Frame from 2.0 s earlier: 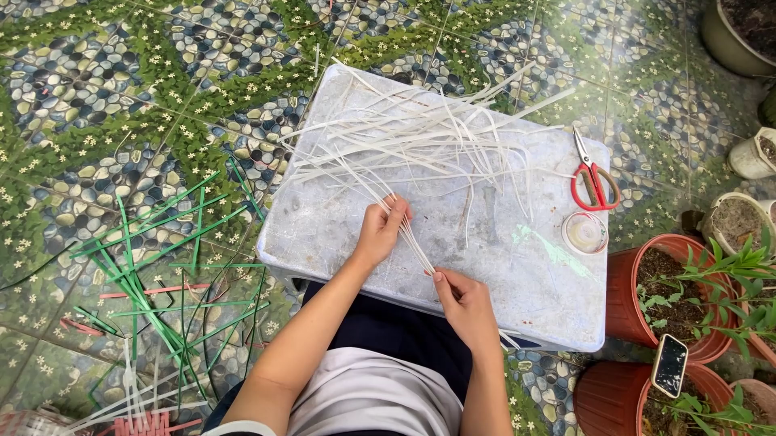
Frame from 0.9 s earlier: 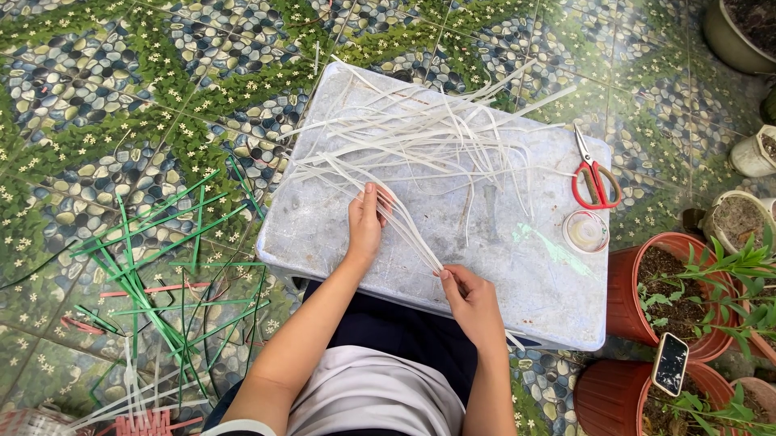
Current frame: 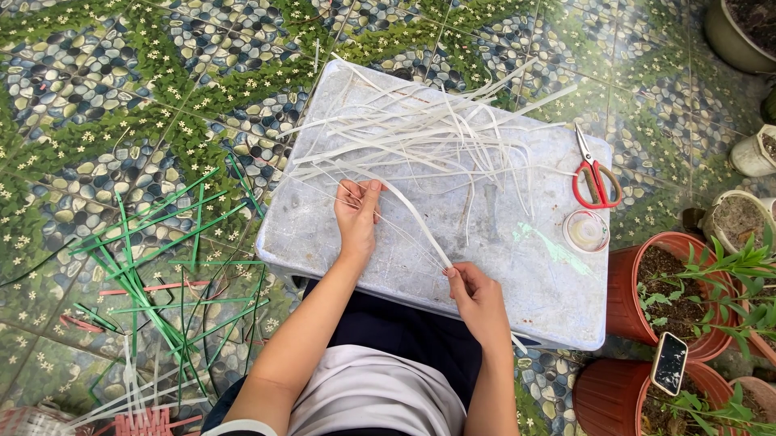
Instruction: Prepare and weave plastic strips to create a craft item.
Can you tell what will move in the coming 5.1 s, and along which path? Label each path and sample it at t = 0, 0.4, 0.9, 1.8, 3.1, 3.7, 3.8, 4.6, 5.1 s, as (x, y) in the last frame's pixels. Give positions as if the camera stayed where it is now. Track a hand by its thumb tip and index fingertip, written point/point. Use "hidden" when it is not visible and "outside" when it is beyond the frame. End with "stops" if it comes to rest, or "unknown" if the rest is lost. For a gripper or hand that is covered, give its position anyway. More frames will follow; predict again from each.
bundle of white plastic strips: (420, 225) (420, 224) (419, 226) (420, 229) (405, 244) (427, 235) (427, 230) (438, 236) (439, 236)
left hand: (376, 180)/(360, 192) (375, 179)/(371, 178) (363, 178)/(371, 168) (366, 185)/(380, 174) (371, 180)/(373, 198) (423, 219)/(418, 212) (423, 217)/(420, 212) (426, 217)/(419, 205) (432, 225)/(424, 209)
right hand: (452, 271)/(443, 276) (453, 271)/(443, 275) (456, 271)/(442, 275) (454, 271)/(441, 278) (436, 280)/(433, 294) (450, 268)/(442, 282) (452, 269)/(442, 282) (462, 268)/(443, 274) (463, 269)/(444, 276)

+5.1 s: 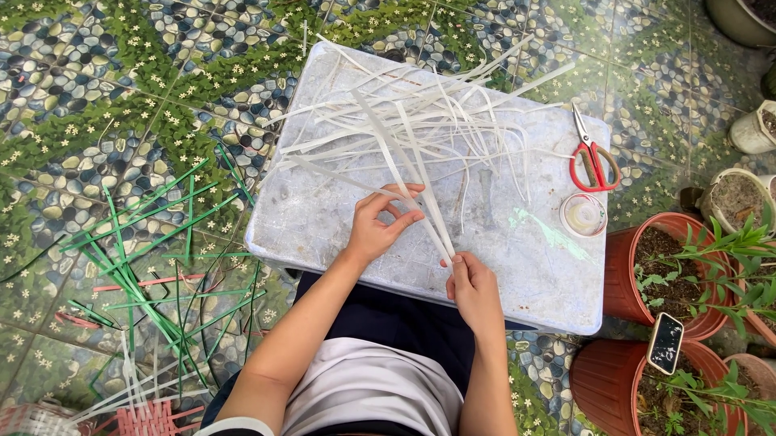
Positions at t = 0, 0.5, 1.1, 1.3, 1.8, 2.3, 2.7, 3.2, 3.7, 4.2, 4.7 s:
bundle of white plastic strips: (434, 225) (442, 234) (432, 229) (428, 226) (423, 221) (424, 222) (423, 219) (416, 216) (404, 214) (408, 214) (397, 215)
left hand: (426, 214)/(417, 198) (414, 205)/(407, 197) (416, 206)/(410, 193) (421, 211)/(413, 192) (417, 205)/(395, 163) (409, 195)/(422, 185) (409, 185)/(423, 170) (346, 135)/(367, 113) (344, 127)/(377, 110) (387, 156)/(383, 133) (346, 154)/(374, 138)
right hand: (459, 258)/(440, 266) (462, 254)/(445, 262) (456, 256)/(440, 266) (456, 260)/(436, 267) (445, 262)/(430, 271) (457, 270)/(451, 297) (463, 277)/(461, 306) (461, 278)/(459, 306) (455, 280)/(456, 308) stops

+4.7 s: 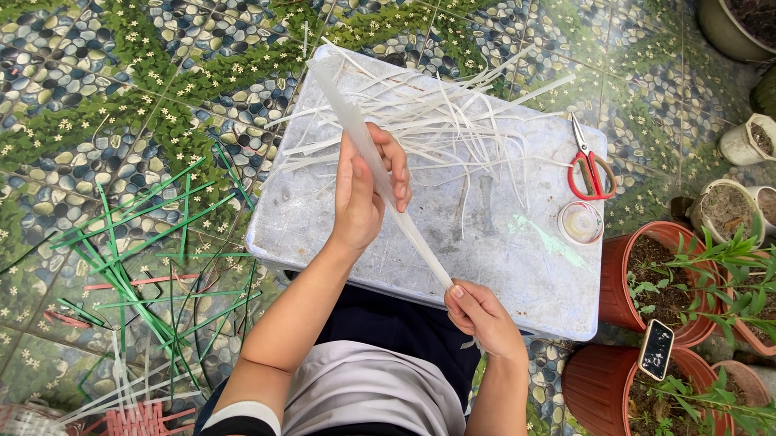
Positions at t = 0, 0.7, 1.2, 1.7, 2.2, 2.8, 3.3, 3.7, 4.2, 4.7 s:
bundle of white plastic strips: (404, 220) (401, 222) (398, 220) (404, 226) (396, 233) (427, 263) (448, 250) (460, 250) (464, 248) (467, 246)
left hand: (359, 161)/(385, 145) (388, 155)/(387, 183) (356, 150)/(380, 197) (358, 162)/(385, 203) (333, 174)/(376, 207) (443, 239)/(428, 280) (467, 220)/(463, 255) (474, 230)/(459, 258) (447, 206)/(453, 225) (445, 215)/(438, 192)
right hand: (453, 289)/(459, 315) (451, 289)/(458, 316) (449, 287)/(454, 315) (450, 283)/(453, 309) (444, 280)/(441, 302) (446, 310)/(455, 328) (465, 290)/(470, 314) (476, 288)/(480, 306) (476, 287)/(481, 307) (485, 283)/(476, 302)

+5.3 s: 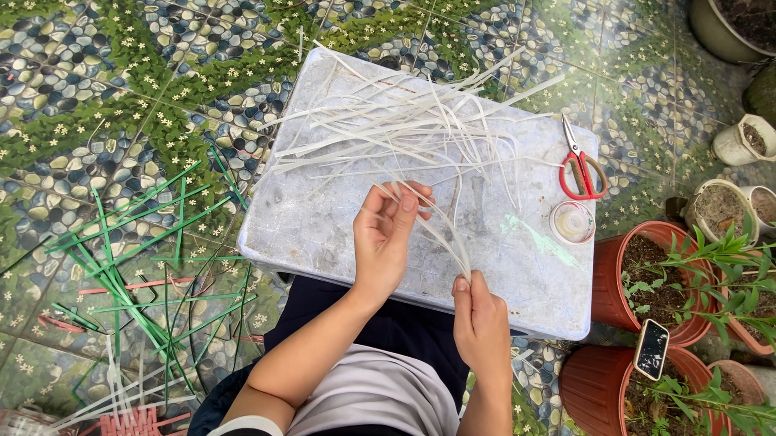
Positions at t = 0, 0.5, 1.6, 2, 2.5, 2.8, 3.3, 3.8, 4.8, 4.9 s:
bundle of white plastic strips: (449, 240) (435, 250) (434, 252) (437, 262) (424, 274) (425, 272) (429, 268) (430, 262) stops
left hand: (412, 198)/(413, 204) (403, 203)/(401, 186) (388, 188)/(394, 157) (413, 201)/(426, 182) (404, 224)/(411, 212) (409, 221)/(415, 208) (412, 207)/(426, 216) (427, 209)/(422, 188) (443, 232)/(435, 208) (444, 232)/(436, 210)
right hand: (462, 283)/(463, 303) (447, 288)/(447, 310) (438, 286)/(442, 307) (444, 290)/(447, 317) (438, 309)/(448, 334) (436, 307)/(446, 332) (436, 301)/(441, 325) (434, 288)/(434, 316) (436, 282)/(434, 308) (436, 282)/(433, 307)

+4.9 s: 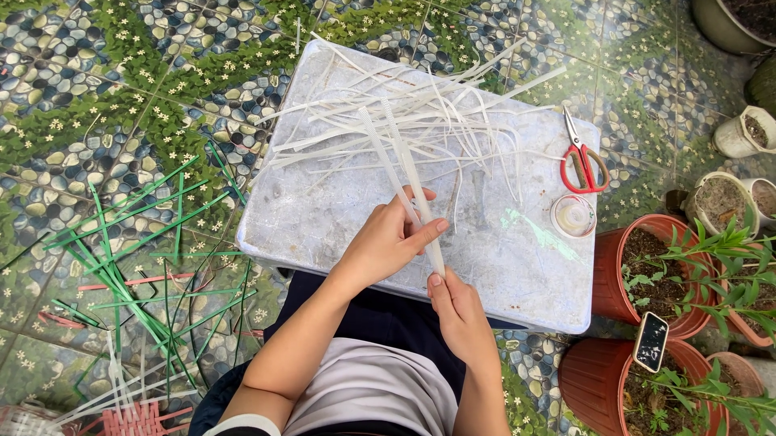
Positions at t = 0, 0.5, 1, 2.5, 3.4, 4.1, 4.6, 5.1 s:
bundle of white plastic strips: (434, 252) (432, 249) (430, 248) (439, 226) (524, 239) (492, 203) (515, 193) (498, 165)
left hand: (444, 225)/(436, 203) (435, 219)/(435, 203) (442, 215)/(433, 227) (454, 209)/(445, 221) (511, 227)/(511, 239) (506, 186)/(491, 212) (523, 202)/(504, 199) (515, 168)/(504, 173)
right hand: (436, 276)/(433, 300) (432, 275)/(432, 299) (431, 279)/(438, 303) (426, 281)/(428, 300) (461, 276)/(454, 311) (466, 276)/(450, 283) (447, 278)/(465, 250) (475, 247)/(459, 257)

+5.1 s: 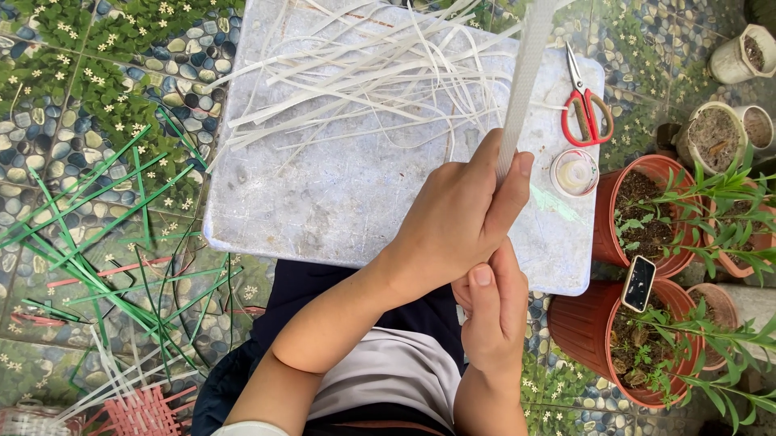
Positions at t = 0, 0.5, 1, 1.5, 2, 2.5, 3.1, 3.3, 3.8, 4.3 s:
bundle of white plastic strips: (504, 163) (520, 68) outside outside outside outside (629, 13) (629, 12) (645, 22) outside
left hand: (528, 171)/(512, 174) (524, 72)/(502, 67) outside outside outside outside/(503, 18) (537, 66)/(520, 76) (536, 67)/(517, 68) (528, 74)/(509, 80) (526, 42)/(508, 51)
right hand: (479, 267)/(459, 273) (449, 166)/(445, 168) (425, 82)/(423, 67) (433, 65)/(426, 87) (387, 53)/(374, 74) outside (661, 6)/outside outside (694, 12)/outside outside

